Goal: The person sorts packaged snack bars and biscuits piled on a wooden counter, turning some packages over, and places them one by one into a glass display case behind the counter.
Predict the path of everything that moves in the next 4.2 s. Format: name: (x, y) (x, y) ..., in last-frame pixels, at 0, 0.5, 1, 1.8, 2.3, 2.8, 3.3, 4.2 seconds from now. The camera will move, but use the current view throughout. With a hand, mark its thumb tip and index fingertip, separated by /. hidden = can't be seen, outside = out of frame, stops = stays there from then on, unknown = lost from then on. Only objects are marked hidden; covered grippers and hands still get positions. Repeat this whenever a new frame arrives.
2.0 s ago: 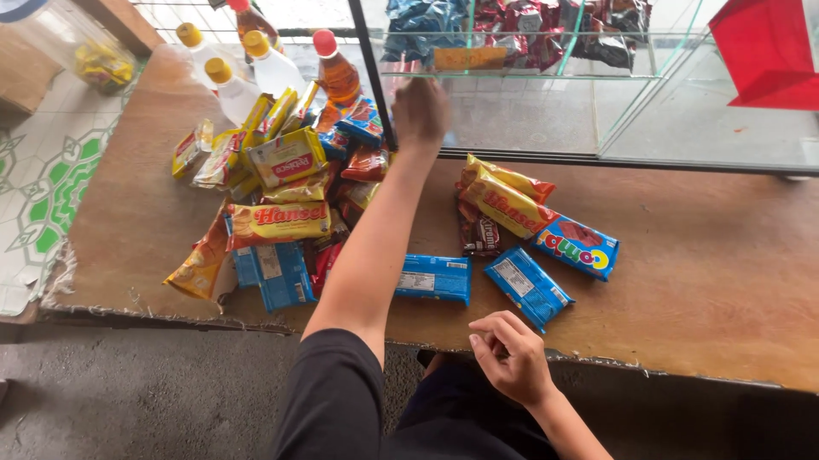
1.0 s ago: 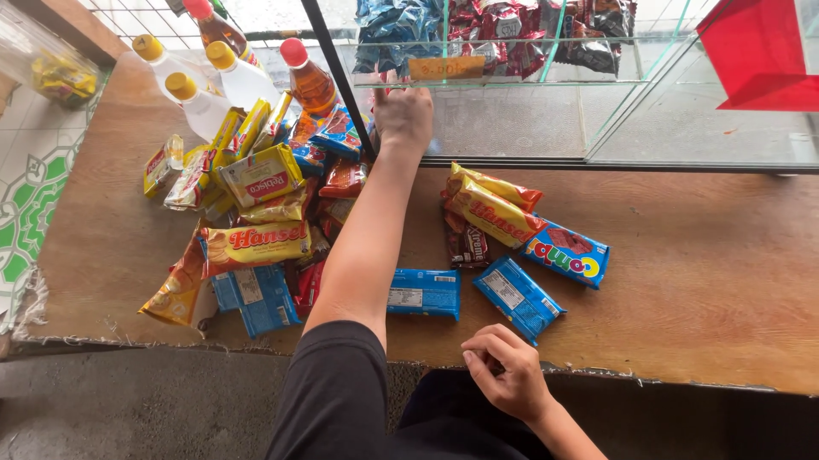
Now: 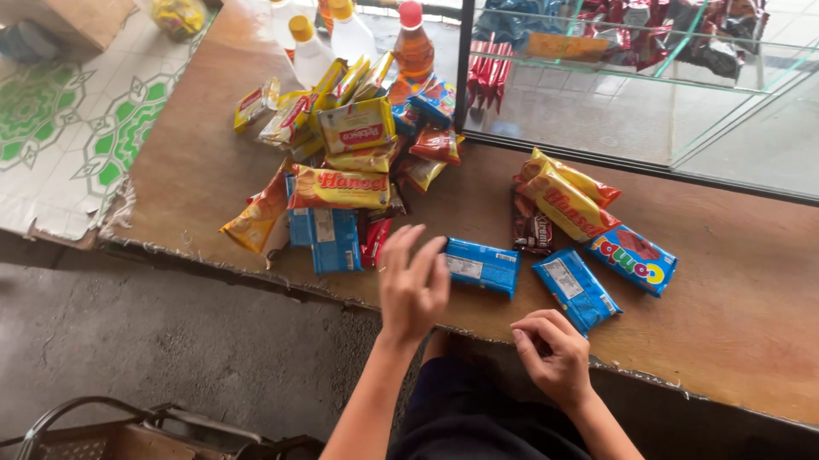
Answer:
red Fita Spreadz pack: (376, 239) (376, 239) (376, 239) (406, 228) (403, 233) (438, 229) (461, 224) (540, 279)
yellow Hansel biscuit pack: (339, 188) (339, 188) (339, 188) (343, 213) (445, 203) stops
blue Combo snack pack: (299, 224) (299, 224) (299, 224) (299, 224) (299, 224) (299, 224) (299, 224) (347, 213)
left hand: (437, 257)/(438, 238) (380, 272)/(369, 261) (378, 261)/(369, 263) (391, 266)/(388, 267) (349, 238)/(355, 243) (387, 229)/(392, 234) (415, 218)/(418, 219) (469, 241)/(485, 236)
right hand: (519, 330)/(517, 326) (512, 329)/(511, 327) (511, 321)/(509, 321) (513, 304)/(511, 301) (509, 306)/(507, 303) (340, 328)/(330, 318) (308, 312)/(270, 289) (372, 262)/(351, 255)

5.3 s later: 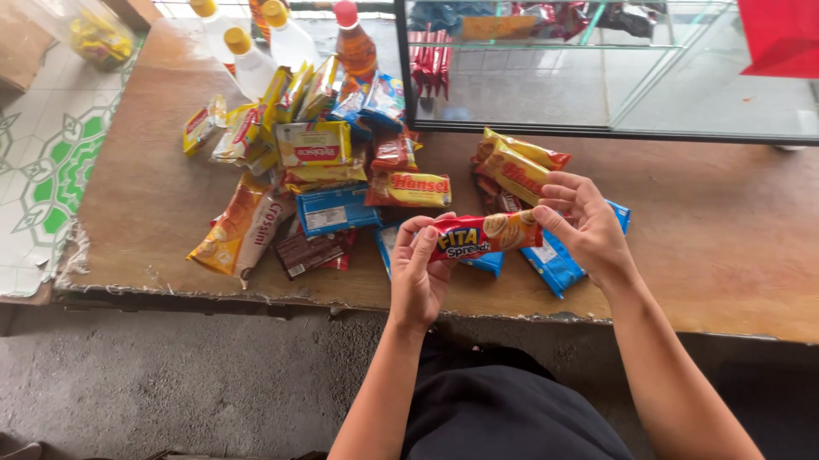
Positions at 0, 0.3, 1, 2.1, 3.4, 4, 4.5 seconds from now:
red Fita Spreadz pack: (481, 235) (521, 233) (505, 106) (462, 76) (454, 79) stops
blue Combo snack pack: (338, 210) (338, 210) (338, 210) (338, 210) (338, 210) (326, 224) (325, 233)
dark brown snack pack: (307, 250) (307, 250) (307, 250) (307, 250) (307, 250) (307, 250) (308, 272)
left hand: (427, 230)/(428, 219) (456, 225)/(454, 212) (495, 150)/(487, 126) (485, 111)/(470, 80) (419, 211)/(409, 186) (348, 264)/(284, 239) (339, 277)/(283, 258)
right hand: (537, 212)/(545, 179) (573, 222)/(564, 190) (531, 80)/(533, 66) (468, 54)/(466, 57) (462, 94)/(471, 75) (360, 238)/(343, 215) (351, 256)/(317, 204)

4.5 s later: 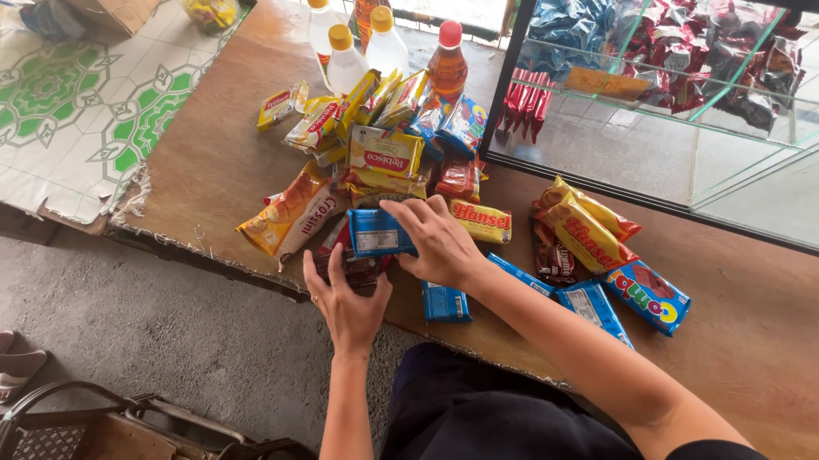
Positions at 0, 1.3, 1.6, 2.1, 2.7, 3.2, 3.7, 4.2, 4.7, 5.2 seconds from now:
red Fita Spreadz pack: hidden (395, 255) (397, 258) (392, 265) (406, 257) (482, 241) (555, 209) (595, 102) (578, 82) (565, 96)
blue Combo snack pack: (384, 231) (526, 231) stops
dark brown snack pack: (354, 264) (484, 270) (482, 264) (494, 272) stops
left hand: (384, 277)/(336, 245) (401, 265)/(384, 243) (398, 271)/(389, 247) (387, 272)/(385, 249) (375, 229)/(373, 223) (439, 258)/(439, 246) (536, 247)/(533, 231) (595, 110)/(589, 96) (584, 104)/(576, 93) (567, 108)/(569, 96)
right hand: (403, 260)/(384, 201) (480, 295)/(485, 263) (471, 299)/(471, 269) (441, 319)/(428, 295) (442, 286)/(440, 260) (549, 220)/(535, 216) (622, 186)/(610, 169) (631, 203)/(647, 175) (625, 227)/(629, 208) (608, 237)/(608, 219)

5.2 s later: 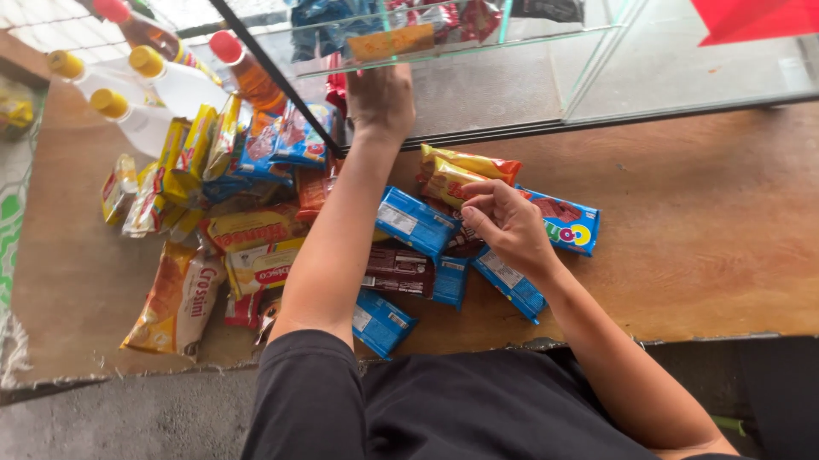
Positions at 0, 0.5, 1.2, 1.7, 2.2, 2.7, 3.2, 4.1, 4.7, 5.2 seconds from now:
red Fita Spreadz pack: (387, 74) (384, 90) (384, 90) (384, 90) (384, 90) (384, 90) (384, 90) hidden hidden hidden
red Fita Spreadz pack: (247, 309) (247, 309) (241, 303) (214, 312) (128, 350) (360, 253) (466, 212) (378, 43) (382, 63) (385, 78)
left hand: (399, 83)/(395, 70) (274, 261)/(260, 243) (246, 315)/(212, 295) (216, 330)/(181, 313) (63, 387)/(32, 389) (285, 285)/(293, 275) (428, 246)/(432, 225) (387, 36)/(377, 42) (399, 71)/(401, 77) (419, 112)/(410, 104)
right hand: (467, 212)/(464, 191) (411, 253)/(406, 241) (310, 372)/(275, 352) (310, 346)/(290, 324) (306, 342)/(270, 332) (410, 224)/(396, 220) (520, 149)/(506, 143) (564, 178)/(557, 169) (552, 188)/(547, 182) (545, 195)/(537, 196)

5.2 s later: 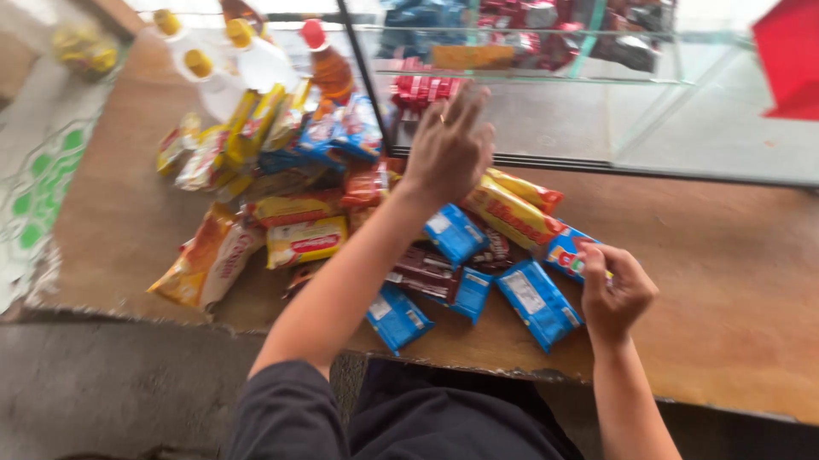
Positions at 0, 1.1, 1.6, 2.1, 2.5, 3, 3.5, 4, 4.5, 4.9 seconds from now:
red Fita Spreadz pack: hidden (184, 245) (184, 245) (187, 237) (156, 209) (280, 250) (490, 260) (555, 195) (485, 75) hidden
orange and white Crossini pack: (209, 259) (228, 281) (244, 277) stops
left hand: (488, 145)/(482, 137) (200, 316)/(184, 296) (165, 273)/(164, 242) (186, 256)/(187, 225) (137, 218)/(137, 199) (215, 234)/(219, 213) (428, 259)/(436, 254) (506, 214)/(505, 207) (488, 78)/(478, 67) (507, 90)/(501, 89)
right hand: (594, 248)/(584, 247) (569, 271)/(563, 270) (564, 269)/(561, 271) (561, 261)/(559, 268) (563, 261)/(560, 268) (570, 263)/(564, 259) (557, 253)/(545, 237) (680, 258)/(679, 242) (732, 309)/(725, 301) (730, 307)/(719, 303)

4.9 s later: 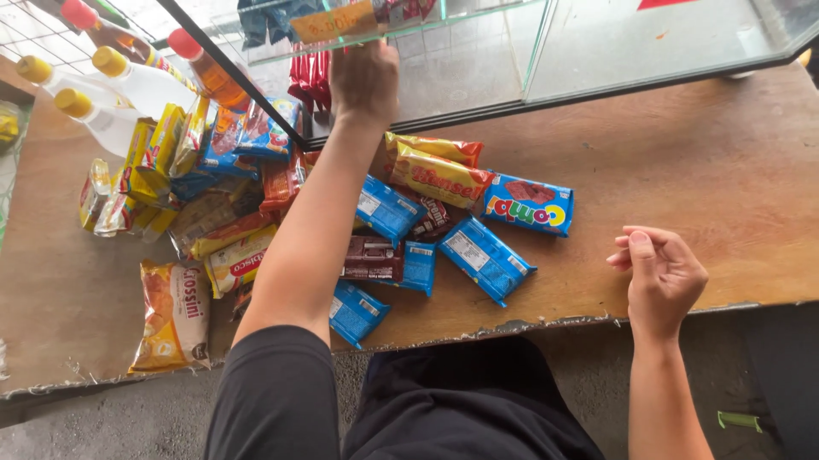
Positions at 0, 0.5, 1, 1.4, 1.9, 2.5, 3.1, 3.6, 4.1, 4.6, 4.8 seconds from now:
blue Combo snack pack, colourful logo: (527, 204) (527, 204) (527, 204) (527, 204) (527, 204) (535, 226) (529, 232) (523, 232) stops
left hand: (383, 65)/(377, 65) (390, 68)/(384, 67) (392, 73)/(390, 71) (417, 155)/(415, 140) (275, 334)/(277, 326) (277, 331)/(290, 343) (279, 331)/(292, 340) (282, 330)/(294, 341) (282, 331)/(293, 341) (284, 327)/(297, 329) (312, 323)/(316, 314)
right hand: (640, 233)/(631, 230) (645, 235)/(633, 234) (642, 235)/(631, 235) (640, 244)/(629, 245) (542, 238)/(554, 216) (511, 256)/(525, 218) (512, 259)/(525, 222) (513, 257)/(527, 220) (521, 254)/(554, 208) (521, 256)/(549, 198) (521, 261)/(545, 191)

